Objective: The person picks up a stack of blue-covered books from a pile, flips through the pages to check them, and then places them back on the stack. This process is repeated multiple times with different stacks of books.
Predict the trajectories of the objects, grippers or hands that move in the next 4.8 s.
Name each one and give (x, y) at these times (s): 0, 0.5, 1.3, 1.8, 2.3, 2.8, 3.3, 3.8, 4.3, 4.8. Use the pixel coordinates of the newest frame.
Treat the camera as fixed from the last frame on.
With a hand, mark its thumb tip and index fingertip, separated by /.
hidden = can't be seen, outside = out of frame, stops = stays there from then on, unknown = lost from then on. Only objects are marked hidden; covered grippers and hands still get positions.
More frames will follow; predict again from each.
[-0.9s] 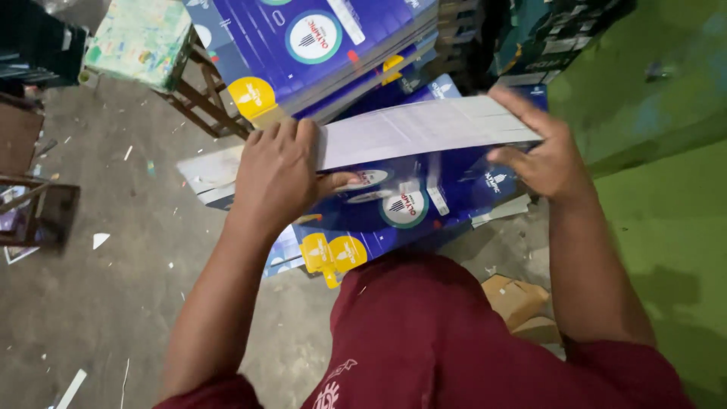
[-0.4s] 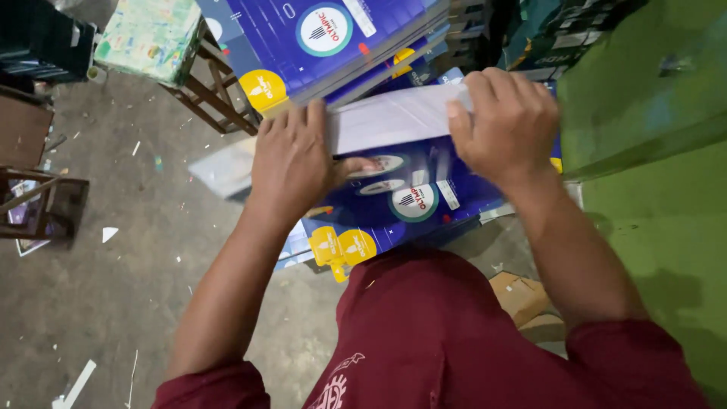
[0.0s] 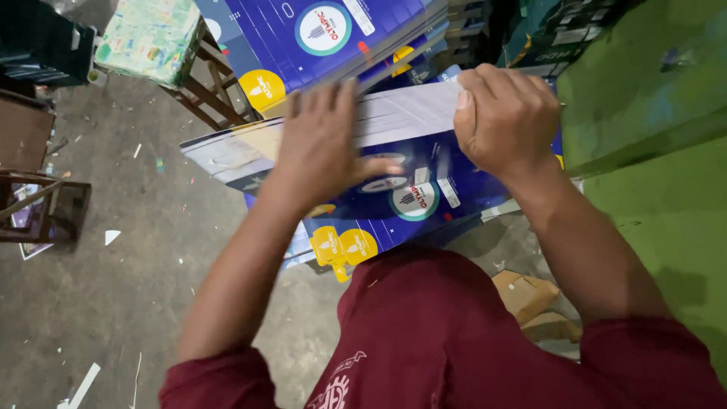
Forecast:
bundle of flat blue printed cardboard sheets: (354, 136) (363, 143) (385, 135) (389, 137) stops
left hand: (401, 168)/(347, 87) (413, 165)/(375, 114) (416, 164)/(371, 107) (415, 163)/(371, 109) (412, 162)/(370, 109) (412, 166)/(367, 109) (411, 166)/(370, 112) (413, 166)/(369, 112) stops
right hand: (466, 95)/(465, 81) (579, 28)/(509, 38) (579, 174)/(569, 109) (558, 194)/(566, 123) (547, 197)/(567, 125) (569, 177)/(567, 126) (537, 183)/(560, 121) (528, 194)/(559, 127) (528, 195)/(560, 128) (541, 186)/(566, 133)

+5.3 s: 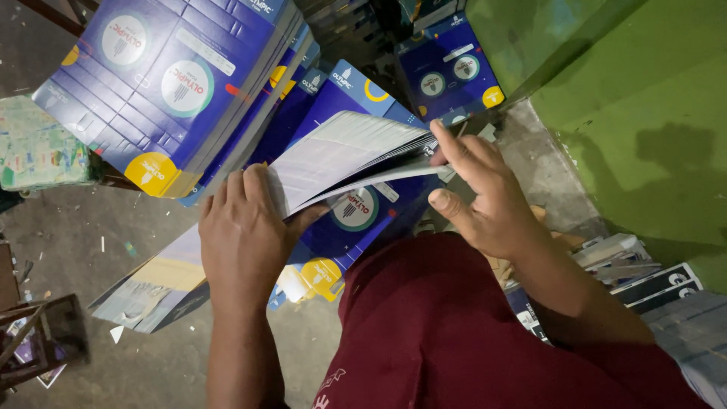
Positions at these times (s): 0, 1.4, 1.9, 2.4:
right hand: (428, 196)/(437, 122) (425, 188)/(434, 117) (419, 216)/(434, 131) (420, 220)/(436, 134)

